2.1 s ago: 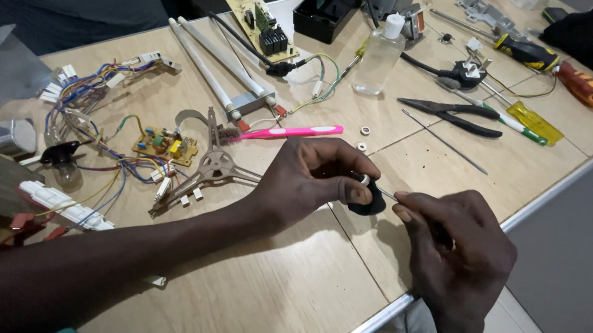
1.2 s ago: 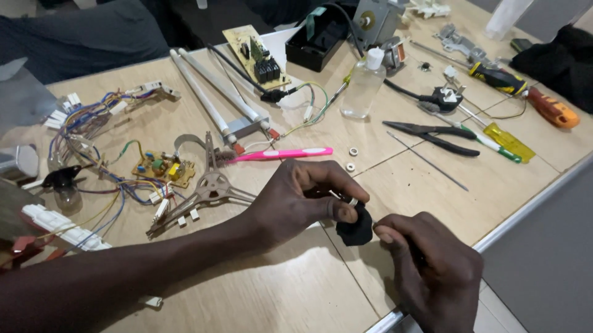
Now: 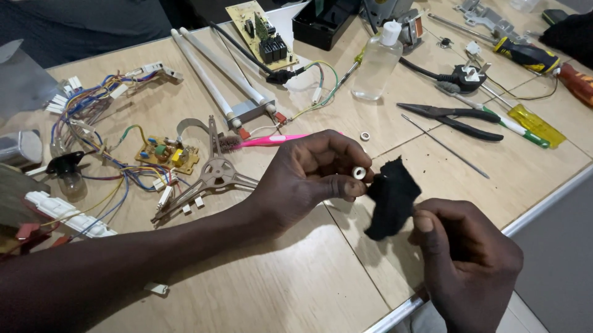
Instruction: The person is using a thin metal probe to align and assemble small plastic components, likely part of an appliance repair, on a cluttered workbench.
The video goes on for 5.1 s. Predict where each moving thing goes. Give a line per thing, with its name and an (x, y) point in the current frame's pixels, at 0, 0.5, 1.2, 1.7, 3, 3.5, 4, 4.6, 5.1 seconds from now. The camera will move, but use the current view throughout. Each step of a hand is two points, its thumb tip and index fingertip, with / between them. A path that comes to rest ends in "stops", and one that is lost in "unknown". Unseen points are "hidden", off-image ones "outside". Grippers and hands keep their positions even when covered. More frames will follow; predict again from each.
thin metal probe: (405, 204) (390, 203) (408, 194) (386, 207) (398, 218) hidden hidden hidden hidden
small black cloth scrap: (392, 198) (364, 198) (358, 189) (360, 197) (378, 200) (393, 201) (370, 221) (383, 214) (384, 217)
small white plastic ring: (359, 173) (362, 175) (354, 167) (360, 170) hidden (374, 193) hidden hidden hidden
left hand: (365, 190)/(366, 165) (363, 188)/(370, 168) (358, 179)/(362, 159) (363, 183)/(368, 164) (372, 195)/(374, 183) (376, 216)/(381, 173) (356, 204)/(377, 201) (364, 203)/(370, 194) (367, 206)/(374, 202)
right hand: (425, 208)/(417, 215) (403, 210)/(401, 204) (429, 206)/(422, 209) (406, 212)/(399, 219) (386, 221)/(395, 211) (405, 222)/(404, 214) (390, 230)/(386, 221) (397, 228)/(390, 217) (397, 229)/(386, 220)

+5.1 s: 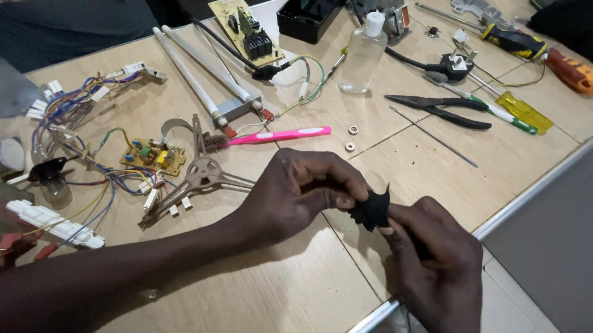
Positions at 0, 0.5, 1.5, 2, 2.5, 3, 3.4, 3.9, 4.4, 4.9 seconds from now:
thin metal probe: hidden (399, 196) (477, 172) (450, 182) (443, 184) (464, 169) (378, 214) stops
small black cloth scrap: (372, 210) (365, 180) (413, 192) (395, 204) (384, 205) (374, 194) (371, 187) (375, 189) (380, 190) (377, 194)
small white plastic ring: hidden hidden (359, 188) (362, 189) (368, 194) (357, 180) (351, 173) (353, 178) stops
left hand: (355, 199)/(361, 195) (349, 171)/(352, 163) (362, 203)/(354, 180) (363, 207)/(357, 185) (365, 202)/(365, 186) (361, 194)/(360, 174) (357, 188)/(351, 168) (360, 193)/(358, 171) (362, 197)/(356, 173) (358, 189)/(360, 175)
right hand: (386, 221)/(375, 213) (412, 210)/(399, 224) (412, 201)/(408, 184) (387, 203)/(389, 201) (372, 203)/(383, 203) (436, 190)/(411, 173) (378, 236)/(390, 206) (382, 237)/(379, 215) stops

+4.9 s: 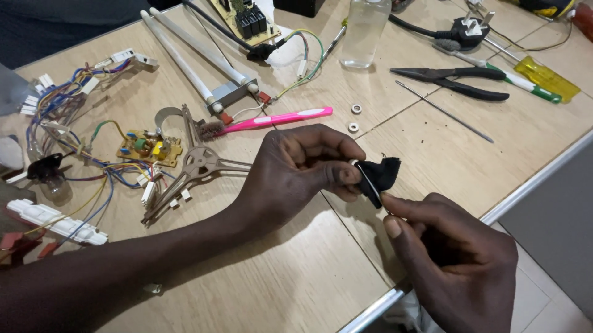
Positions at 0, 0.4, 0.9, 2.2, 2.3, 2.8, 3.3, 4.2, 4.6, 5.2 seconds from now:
thin metal probe: (378, 196) (383, 201) (381, 206) (383, 211) (386, 208) (391, 207) (391, 206) (397, 206) stops
small black cloth scrap: (379, 177) (370, 185) (371, 189) (361, 192) (364, 188) (370, 186) (372, 183) (375, 183) (373, 186) (381, 186)
left hand: (359, 172)/(360, 157) (356, 159)/(372, 161) (357, 163)/(375, 173) (355, 153)/(372, 174) (352, 149)/(370, 168) (356, 152)/(353, 181) (355, 155)/(371, 162) (357, 163)/(354, 158) (355, 178)/(342, 166) (356, 172)/(360, 156)
right hand: (388, 221)/(384, 199) (390, 221)/(387, 197) (388, 223)/(386, 198) (385, 222)/(377, 199) (386, 218)/(379, 199) (393, 217)/(385, 198) (393, 216)/(388, 199) (401, 214)/(390, 196) (398, 218)/(388, 199) (402, 220)/(396, 203)

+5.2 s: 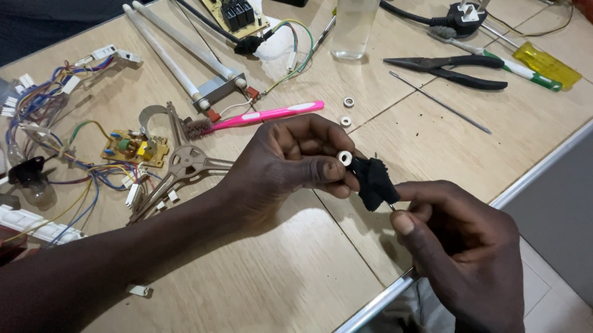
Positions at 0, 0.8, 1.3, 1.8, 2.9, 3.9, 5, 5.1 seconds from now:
thin metal probe: (392, 207) (385, 206) (381, 217) hidden (458, 168) (432, 179) (378, 183) (377, 185)
small black cloth scrap: (374, 182) (366, 180) (361, 193) (345, 179) (426, 124) (410, 137) stops
small white plastic ring: (345, 158) (341, 163) (343, 166) hidden hidden (302, 218) hidden hidden
small white plastic ring: (346, 121) (346, 121) (346, 121) (346, 121) (346, 121) (364, 145) (344, 151) (346, 153)
left hand: (347, 169)/(351, 151) (346, 175)/(339, 153) (345, 175)/(348, 157) (354, 160)/(360, 168) (317, 209)/(322, 196) (373, 156)/(385, 135) (357, 167)/(349, 148) (359, 169)/(353, 149)
right hand: (396, 217)/(390, 199) (387, 215)/(381, 197) (385, 227)/(375, 203) (384, 211)/(370, 197) (475, 178)/(458, 158) (456, 200)/(440, 174) (401, 204)/(389, 192) (400, 204)/(387, 195)

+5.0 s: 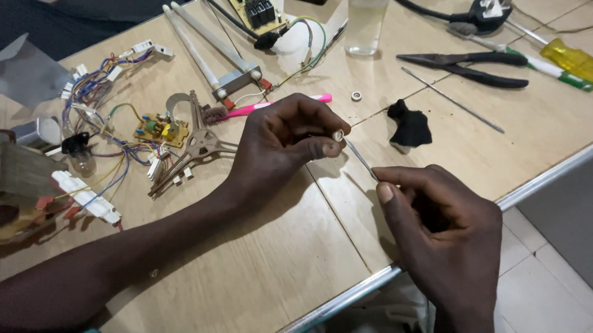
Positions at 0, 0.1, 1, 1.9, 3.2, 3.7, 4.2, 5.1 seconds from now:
thin metal probe: (367, 166) (366, 168) (366, 170) (367, 173) (412, 163) (373, 179) (373, 182) (367, 182)
small white plastic ring: (338, 135) (338, 137) (340, 142) hidden (343, 134) (347, 145) (349, 150) (344, 151)
left hand: (343, 147)/(337, 129) (344, 149)/(339, 130) (344, 149)/(343, 137) (342, 139)/(342, 154) (337, 147)/(349, 127) (341, 155)/(352, 137) (342, 157)/(351, 144) (337, 148)/(357, 157)
right hand: (387, 187)/(377, 176) (386, 188)/(375, 179) (382, 190)/(373, 178) (382, 192)/(375, 179) (431, 174)/(423, 180) (392, 197)/(388, 189) (391, 199)/(386, 191) (379, 196)/(372, 186)

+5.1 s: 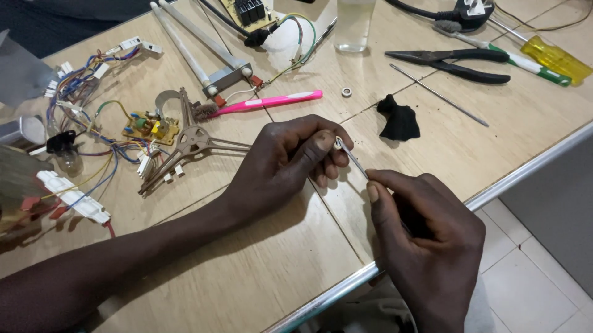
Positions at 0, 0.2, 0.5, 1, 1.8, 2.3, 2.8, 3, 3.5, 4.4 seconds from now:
thin metal probe: (362, 171) (362, 171) (362, 173) (362, 173) (376, 174) (423, 170) (409, 153) (454, 138) (377, 98) (410, 111)
left hand: (332, 137)/(351, 147) (336, 144)/(351, 147) (336, 143)/(344, 155) (335, 138)/(344, 156) (330, 139)/(337, 169) (336, 152)/(346, 137) (330, 155)/(336, 140) (334, 155)/(338, 141) (339, 145)/(341, 135) (336, 150)/(341, 125)
right hand: (374, 184)/(367, 175) (375, 186)/(368, 175) (375, 189)/(368, 176) (374, 190)/(368, 175) (393, 187)/(387, 180) (405, 211)/(414, 156) (447, 145)/(420, 159) (439, 116)/(405, 148) (432, 50)/(390, 85) (383, 109)/(397, 101)

